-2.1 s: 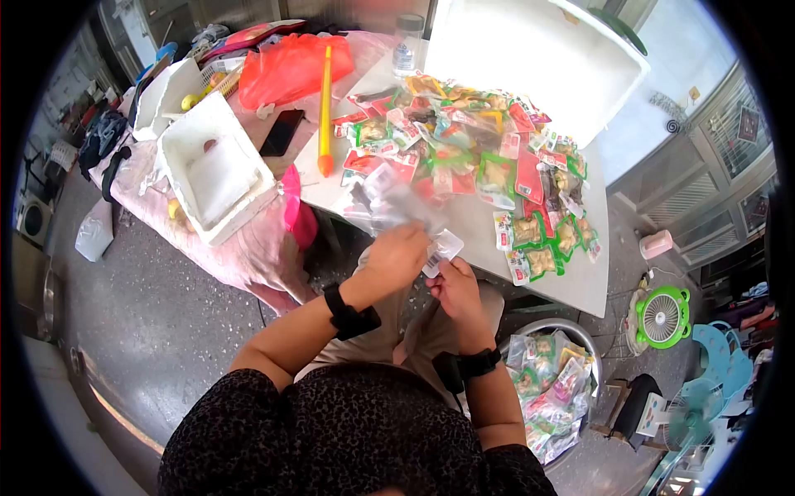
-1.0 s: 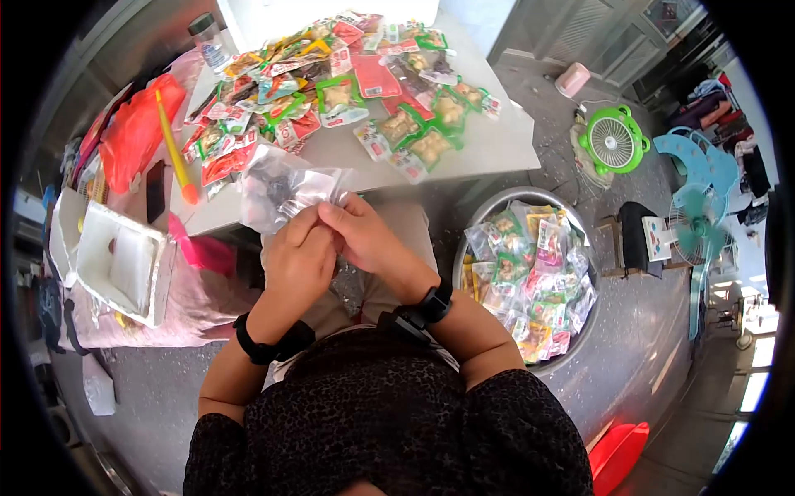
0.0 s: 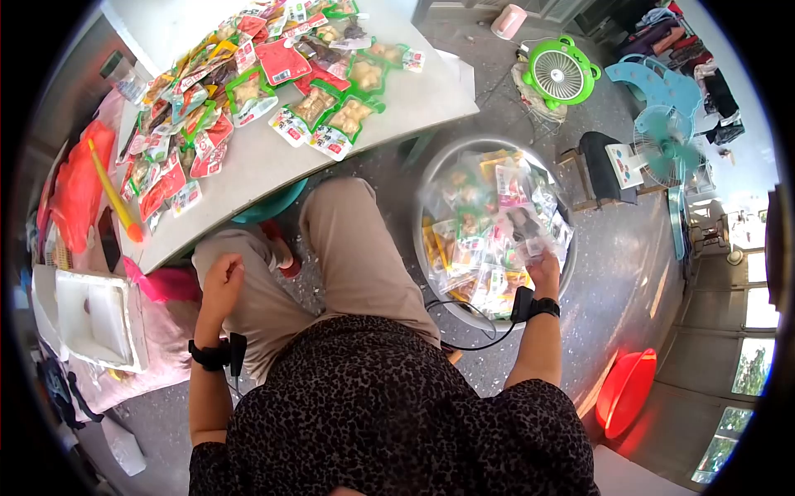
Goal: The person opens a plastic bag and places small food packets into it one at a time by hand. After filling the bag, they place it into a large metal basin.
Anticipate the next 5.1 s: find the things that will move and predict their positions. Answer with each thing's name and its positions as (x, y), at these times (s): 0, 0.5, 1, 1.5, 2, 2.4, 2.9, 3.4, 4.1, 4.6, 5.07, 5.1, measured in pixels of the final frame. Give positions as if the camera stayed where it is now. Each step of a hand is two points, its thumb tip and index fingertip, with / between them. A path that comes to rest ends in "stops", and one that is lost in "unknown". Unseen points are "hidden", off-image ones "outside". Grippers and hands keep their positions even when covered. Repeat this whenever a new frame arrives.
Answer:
clear plastic bag: (522, 229) (504, 224) hidden hidden hidden hidden hidden hidden hidden hidden hidden hidden
dark snack packet with white label: (523, 227) (502, 223) hidden hidden hidden hidden hidden hidden hidden hidden hidden hidden
clear plastic bag: hidden hidden hidden hidden (114, 323) (116, 289) (181, 275) (169, 219) (190, 216) (197, 223) stops
green snack packet: (307, 110) (307, 110) (307, 110) (307, 110) (307, 110) (307, 110) (307, 110) (307, 110) (281, 130) (273, 168) (261, 191) (257, 192)
left hand: (239, 268)/(239, 259) (198, 277)/(195, 269) (113, 328)/(100, 326) (117, 339)/(118, 340) (112, 336)/(113, 339) (149, 300)/(146, 306) (217, 280)/(219, 280) (197, 247)/(192, 247) (227, 205)/(226, 205) (241, 202)/(241, 202) stops
right hand: (542, 247)/(539, 239) (532, 236)/(534, 234) (385, 169)/(384, 157) (355, 187)/(353, 178) (342, 195)/(339, 188) (248, 230)/(248, 221) (215, 260)/(215, 268) (223, 214)/(220, 193) (296, 130)/(289, 116) (287, 165)/(278, 151) (282, 187)/(276, 185) (279, 189)/(273, 187)

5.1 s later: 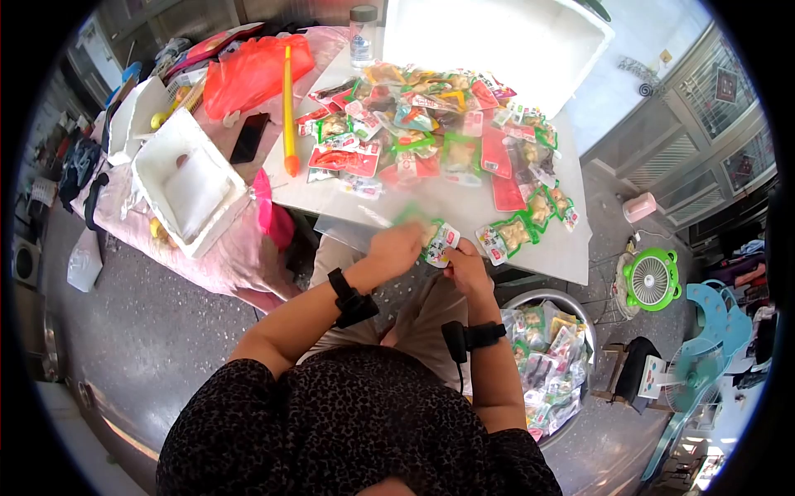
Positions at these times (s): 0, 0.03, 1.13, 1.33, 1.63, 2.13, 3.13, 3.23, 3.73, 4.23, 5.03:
clear plastic bag: (370, 221) (370, 220) (380, 196) (381, 200) (382, 205) (384, 205) (382, 210) (381, 210) (369, 214) (360, 213) (397, 203)
green snack packet: (429, 237) (426, 236) (396, 204) (396, 204) (395, 209) (397, 208) (386, 207) (386, 207) (375, 214) (361, 219) hidden
green snack packet: (507, 236) (507, 236) (507, 236) (507, 236) (507, 232) (502, 236) (427, 243) (426, 243) (397, 226) (375, 222) hidden
left hand: (418, 239)/(418, 234) (418, 239)/(420, 233) (414, 236)/(419, 221) (410, 236)/(411, 221) (406, 242)/(405, 234) (406, 240)/(405, 235) (405, 245)/(407, 239) (405, 247)/(407, 241) (399, 251)/(402, 244) (389, 255)/(393, 249) (390, 230)/(393, 225)
right hand: (447, 248)/(443, 243) (445, 248)/(441, 242) (422, 223)/(419, 219) (451, 231)/(465, 217) (481, 255)/(496, 234) (516, 245)/(514, 236) (428, 248)/(421, 244) (430, 244)/(419, 240) (410, 242)/(404, 244) (400, 240)/(398, 243) (413, 211)/(411, 209)

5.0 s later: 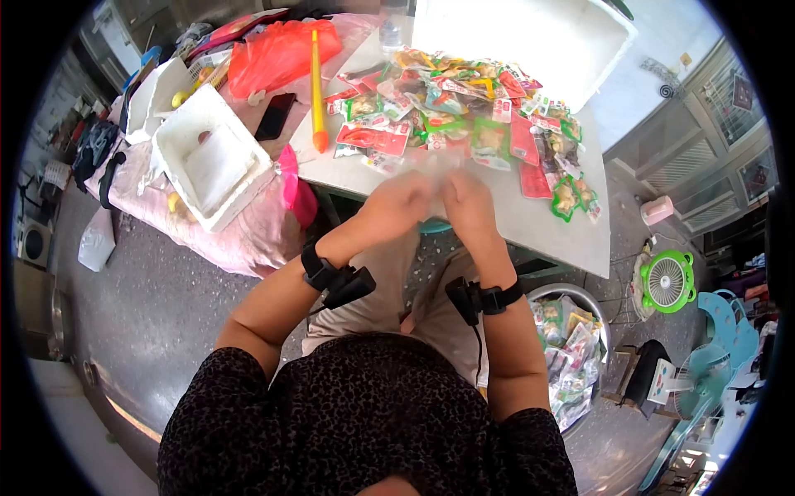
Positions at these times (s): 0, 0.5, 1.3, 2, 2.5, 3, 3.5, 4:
clear plastic bag: (432, 176) (435, 196) (423, 196) (476, 267) (557, 310) (583, 403) (566, 436) (548, 409)
green snack packet: hidden hidden (396, 214) (460, 269) (544, 310) (576, 408) (566, 435) hidden
green snack packet: hidden hidden (415, 214) (500, 285) (557, 322) (576, 412) (566, 441) hidden
left hand: (424, 202)/(427, 197) (429, 221)/(429, 200) (410, 170)/(419, 168) (446, 239)/(455, 236) (410, 244)/(416, 239) (391, 238)/(395, 237) (389, 231)/(393, 232) (372, 242)/(374, 242)
right hand: (447, 186)/(445, 184) (452, 183)/(445, 179) (478, 192)/(480, 181) (510, 279)/(512, 266) (575, 323)/(575, 321) (598, 406)/(597, 407) (581, 449)/(581, 450) (564, 397)/(564, 397)

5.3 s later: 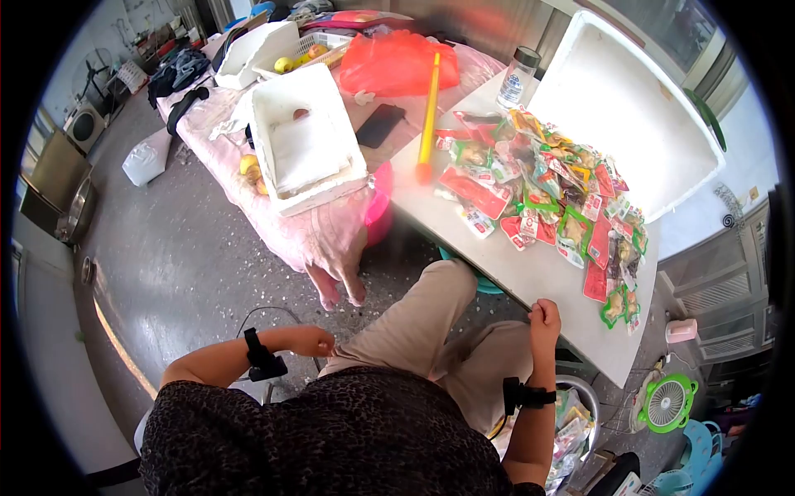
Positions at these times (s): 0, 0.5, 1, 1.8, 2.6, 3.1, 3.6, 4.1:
clear plastic bag: hidden (326, 170) (345, 158) (446, 201) (474, 237) (490, 246) (481, 249) (477, 241)
red snack packet: (538, 227) (538, 227) (538, 227) (546, 233) (545, 290) (506, 272) (504, 259) (476, 236)
left hand: (328, 350)/(328, 347) (315, 165)/(311, 166) (349, 185)/(344, 183) (453, 241)/(452, 231) (511, 270)/(510, 261) (517, 289)/(523, 279) (515, 285)/(522, 275) (501, 278)/(507, 266)
right hand: (536, 307)/(537, 302) (537, 305)/(538, 302) (522, 296)/(524, 291) (537, 235)/(540, 225) (565, 307)/(566, 296) (530, 293)/(524, 287) (530, 278)/(523, 277) (537, 259)/(535, 253)

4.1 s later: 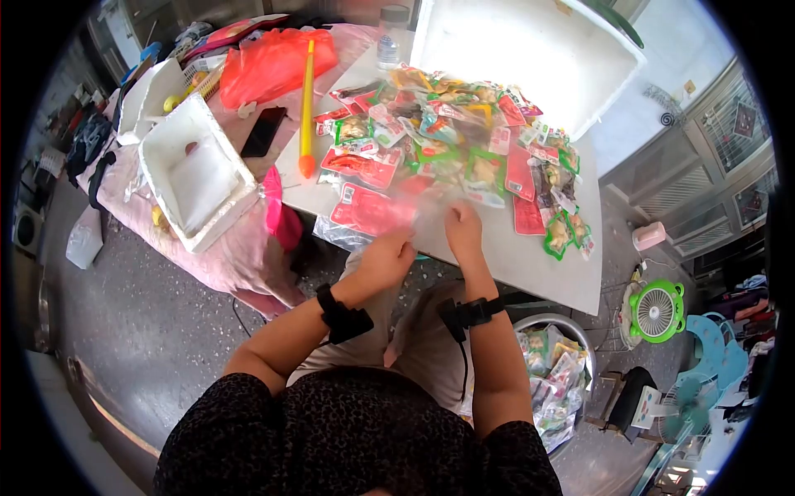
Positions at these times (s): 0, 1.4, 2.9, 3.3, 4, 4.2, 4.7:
clear plastic bag: (370, 216) (441, 232) (430, 223) stops
red snack packet: (371, 211) (433, 227) (420, 216) stops
red snack packet: (416, 188) (503, 266) (436, 224) stops
red snack packet: (519, 172) (519, 172) (520, 172) (524, 184) (485, 293) (481, 277) (468, 277)
left hand: (408, 246)/(411, 231) (491, 252)/(495, 245) (450, 274)/(450, 268) (447, 274)/(448, 267) (439, 263)/(439, 259) (443, 267)/(444, 262) (441, 269)/(444, 265)
right hand: (445, 213)/(441, 208) (525, 274)/(521, 266) (529, 197)/(527, 195) (531, 206)/(533, 199) (514, 318)/(512, 306) (506, 298)/(503, 288) (492, 294)/(490, 288)

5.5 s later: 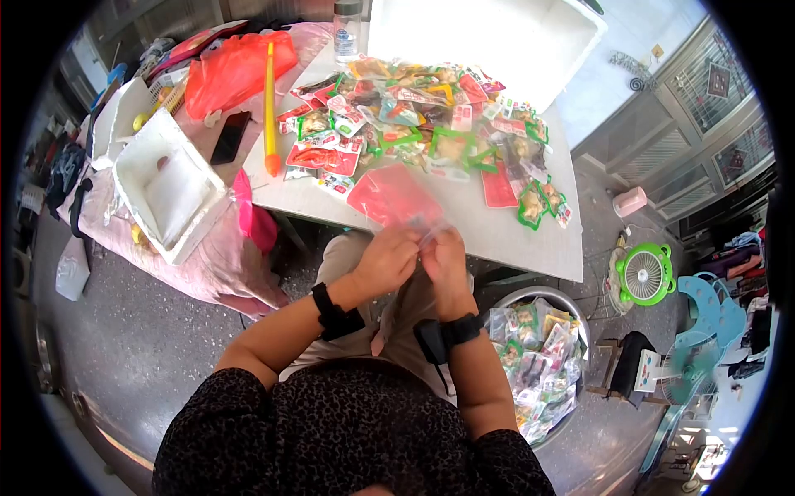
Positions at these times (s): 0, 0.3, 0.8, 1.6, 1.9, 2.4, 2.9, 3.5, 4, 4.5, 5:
clear plastic bag: (399, 203) (403, 208) (402, 208) (400, 207) (402, 206) (427, 208) (457, 228) (482, 316) (568, 326) (545, 315) (545, 315)
red snack packet: (384, 197) (385, 195) (386, 193) (386, 193) (387, 192) (416, 223) (444, 242) (473, 316) (564, 328) (545, 315) (545, 315)
red snack packet: (397, 198) (398, 197) (400, 197) (399, 196) (401, 196) (427, 224) (453, 244) (480, 321) (566, 329) (545, 315) (545, 315)
red snack packet: (409, 206) (411, 202) (412, 202) (412, 199) (415, 199) (436, 225) (463, 246) (488, 327) (567, 332) (546, 315) (546, 315)
left hand: (414, 258)/(417, 249) (398, 258)/(407, 235) (397, 241)/(411, 217) (398, 242)/(413, 216) (397, 240)/(410, 224) (410, 180)/(422, 174) (435, 212)/(446, 206) (408, 263)/(413, 258) (352, 253)/(356, 247) (346, 250)/(349, 246) (230, 217)/(227, 209)
right hand: (432, 224)/(433, 215) (439, 226)/(439, 214) (431, 234)/(431, 218) (425, 236)/(429, 220) (452, 239)/(455, 227) (486, 219)/(490, 185) (510, 248)/(509, 240) (529, 323)/(530, 321) (591, 323)/(591, 325) (521, 318)/(520, 319) (470, 283)/(469, 277)

